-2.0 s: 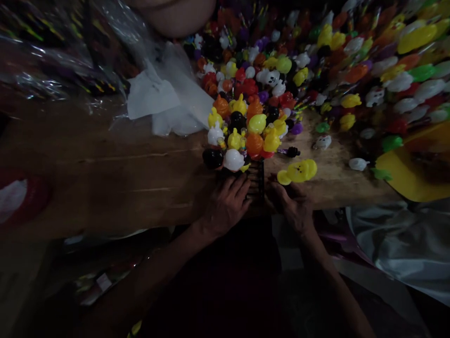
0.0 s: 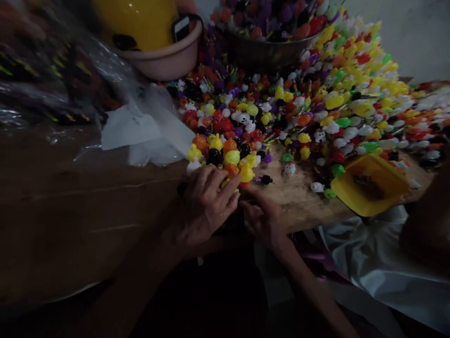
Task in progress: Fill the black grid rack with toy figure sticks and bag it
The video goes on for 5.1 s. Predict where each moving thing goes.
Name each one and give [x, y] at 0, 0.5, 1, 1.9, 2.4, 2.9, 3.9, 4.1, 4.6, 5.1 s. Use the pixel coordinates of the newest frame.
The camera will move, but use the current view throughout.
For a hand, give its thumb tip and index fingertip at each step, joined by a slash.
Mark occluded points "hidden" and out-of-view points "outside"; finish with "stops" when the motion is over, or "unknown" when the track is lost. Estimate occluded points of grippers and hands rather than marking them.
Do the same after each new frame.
red figure stick: hidden hidden [270, 141] [259, 236] [265, 189] [240, 201] hidden hidden hidden hidden
black grid rack: [226, 211] [226, 211] [226, 211] [226, 211] [220, 207] [216, 213] [229, 216] stops
left hand: [234, 190]/[238, 178] [238, 190]/[236, 179] [243, 203]/[246, 189] [258, 247]/[261, 225] [226, 224]/[233, 220] [224, 225]/[232, 222] [226, 185]/[234, 172] [237, 181]/[241, 172] [238, 186]/[244, 174] [239, 183]/[245, 178]
right hand: [246, 198]/[242, 192] [263, 132]/[261, 128] [272, 161]/[275, 169] [259, 240]/[251, 231] [245, 200]/[244, 199] [264, 217]/[257, 204] [236, 190]/[233, 185] [240, 194]/[235, 187] [255, 189]/[246, 184] [265, 145]/[261, 147]

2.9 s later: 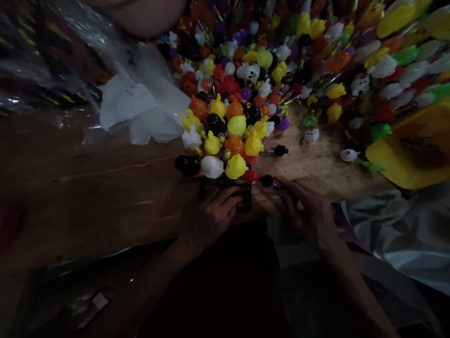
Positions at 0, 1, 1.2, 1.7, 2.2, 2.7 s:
black grid rack: [226, 191] [239, 193] stops
left hand: [235, 203]/[244, 199] [231, 157]/[240, 140] [245, 152]/[250, 140] [248, 159]/[255, 144] [249, 155]/[256, 148] [246, 153]/[254, 140]
right hand: [280, 194]/[272, 180] [246, 164]/[243, 159] [252, 168]/[245, 160] [270, 162]/[259, 156] [284, 109]/[279, 112] [288, 158]/[291, 160]

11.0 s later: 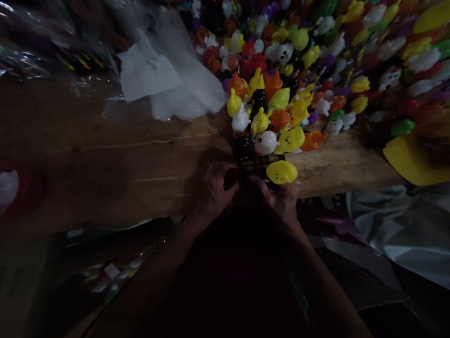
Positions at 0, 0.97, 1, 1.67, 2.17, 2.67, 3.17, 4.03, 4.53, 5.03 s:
yellow lemon figure stick: [282, 172] [253, 162] [253, 162] [245, 169] [254, 164] stops
orange figure stick with purple base: hidden hidden hidden hidden hidden hidden [312, 153] [305, 169] [310, 180] [293, 170]
black grid rack: [260, 166] [269, 167] [269, 167] [276, 168] [263, 176] [257, 182] [261, 171] [268, 172] [263, 170] [262, 170]
left hand: [234, 178]/[236, 169] [231, 168]/[237, 163] [229, 165]/[234, 159] [235, 159]/[238, 142] [246, 177]/[239, 169] [239, 178]/[238, 170] [248, 175]/[239, 169] [246, 173]/[243, 167] [249, 172]/[248, 170] [246, 172]/[244, 171]
right hand: [255, 177]/[256, 184] [245, 171]/[244, 170] [245, 172]/[244, 170] [245, 179]/[239, 174] [365, 115]/[356, 104] [358, 78]/[355, 70] [317, 174]/[316, 164] [313, 184]/[311, 182] [287, 185]/[283, 189] unknown

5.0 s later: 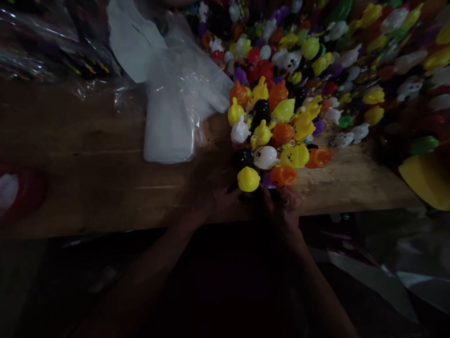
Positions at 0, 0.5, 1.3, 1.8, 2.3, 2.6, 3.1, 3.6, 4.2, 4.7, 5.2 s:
yellow animal figure stick: [295, 156] [295, 156] [295, 156] [295, 156] [288, 163] [292, 161] [288, 157] stops
orange figure stick with purple base: [294, 190] [278, 180] [275, 180] stops
red figure stick: hidden hidden hidden hidden hidden hidden hidden [341, 71] [351, 152] [306, 176] hidden
black grid rack: [263, 182] [263, 183] [272, 178] hidden hidden hidden [275, 189] [275, 189] [275, 189] [267, 190] [269, 190]
left hand: [246, 185]/[244, 183] [245, 185]/[248, 181] [235, 189]/[239, 180] [309, 172]/[321, 128] [299, 162]/[307, 144] [312, 163]/[308, 147] [323, 158]/[334, 121] [316, 158]/[331, 110] [254, 219]/[265, 210] [246, 216]/[258, 207] [248, 215]/[259, 207]

